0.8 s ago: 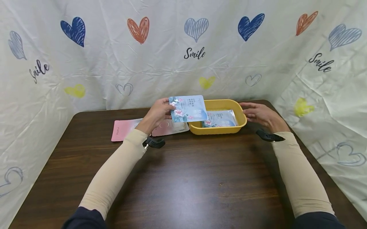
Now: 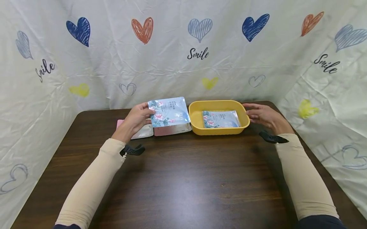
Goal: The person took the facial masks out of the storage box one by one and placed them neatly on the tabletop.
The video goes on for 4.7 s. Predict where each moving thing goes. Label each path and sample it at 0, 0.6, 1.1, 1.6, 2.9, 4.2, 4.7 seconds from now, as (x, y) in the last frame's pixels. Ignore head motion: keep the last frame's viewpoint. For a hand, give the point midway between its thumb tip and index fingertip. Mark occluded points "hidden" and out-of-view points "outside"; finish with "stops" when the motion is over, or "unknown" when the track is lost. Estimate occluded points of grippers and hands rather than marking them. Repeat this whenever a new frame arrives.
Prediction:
blue floral facial mask packet: (169, 112) (156, 119) (147, 126) (139, 136) (133, 149) (135, 151) (139, 152)
left hand: (160, 108) (147, 114) (137, 121) (129, 129) (122, 141) (119, 142) (117, 139)

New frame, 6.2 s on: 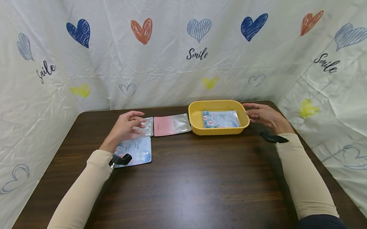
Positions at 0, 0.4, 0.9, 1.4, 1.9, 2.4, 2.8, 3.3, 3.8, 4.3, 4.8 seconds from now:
left hand: (147, 117) (155, 115) (165, 112) (179, 107) (196, 104) (210, 105) (215, 107) (217, 111) (218, 113) stops

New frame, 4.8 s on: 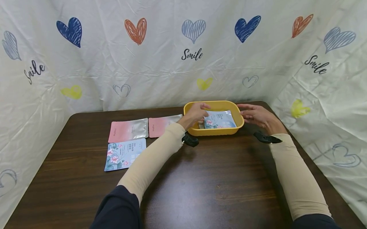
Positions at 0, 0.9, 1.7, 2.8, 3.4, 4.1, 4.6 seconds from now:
blue floral facial mask packet: (219, 120) (220, 117) (215, 114) (203, 112) (196, 112) (183, 117) (174, 125)
left hand: (215, 111) (217, 113) (211, 108) (199, 106) (190, 107) (176, 112) (167, 120)

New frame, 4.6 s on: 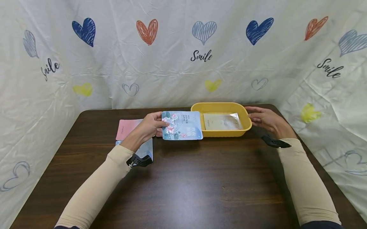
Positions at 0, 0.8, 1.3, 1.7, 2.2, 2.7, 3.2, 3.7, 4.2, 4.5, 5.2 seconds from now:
blue floral facial mask packet: (182, 125) (174, 140) (173, 146) (174, 146) stops
left hand: (175, 120) (167, 134) (166, 137) (162, 136) (161, 135) (161, 133) (167, 132) (174, 126) (186, 117) (194, 113) (211, 109)

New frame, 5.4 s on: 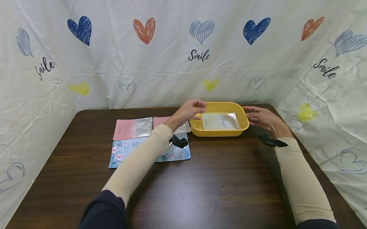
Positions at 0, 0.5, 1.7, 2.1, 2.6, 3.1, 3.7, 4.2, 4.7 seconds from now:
pale green and silver facial mask packet: (220, 122) (220, 122) (222, 121) (222, 120) (223, 119) (222, 116) (211, 112) (198, 113) (183, 116)
left hand: (211, 108) (215, 109) (215, 111) (216, 110) (220, 115) (219, 112) (206, 106) (192, 108) (176, 111)

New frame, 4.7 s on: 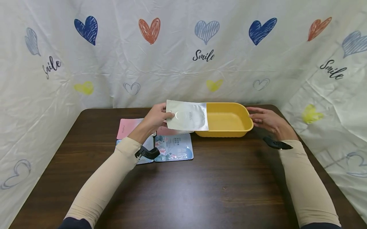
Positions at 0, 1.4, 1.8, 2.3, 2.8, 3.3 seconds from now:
pale green and silver facial mask packet: (187, 116) (140, 151) (136, 159) (131, 172) (131, 179) (131, 180)
left hand: (180, 111) (132, 145) (129, 150) (125, 161) (120, 162) (117, 152)

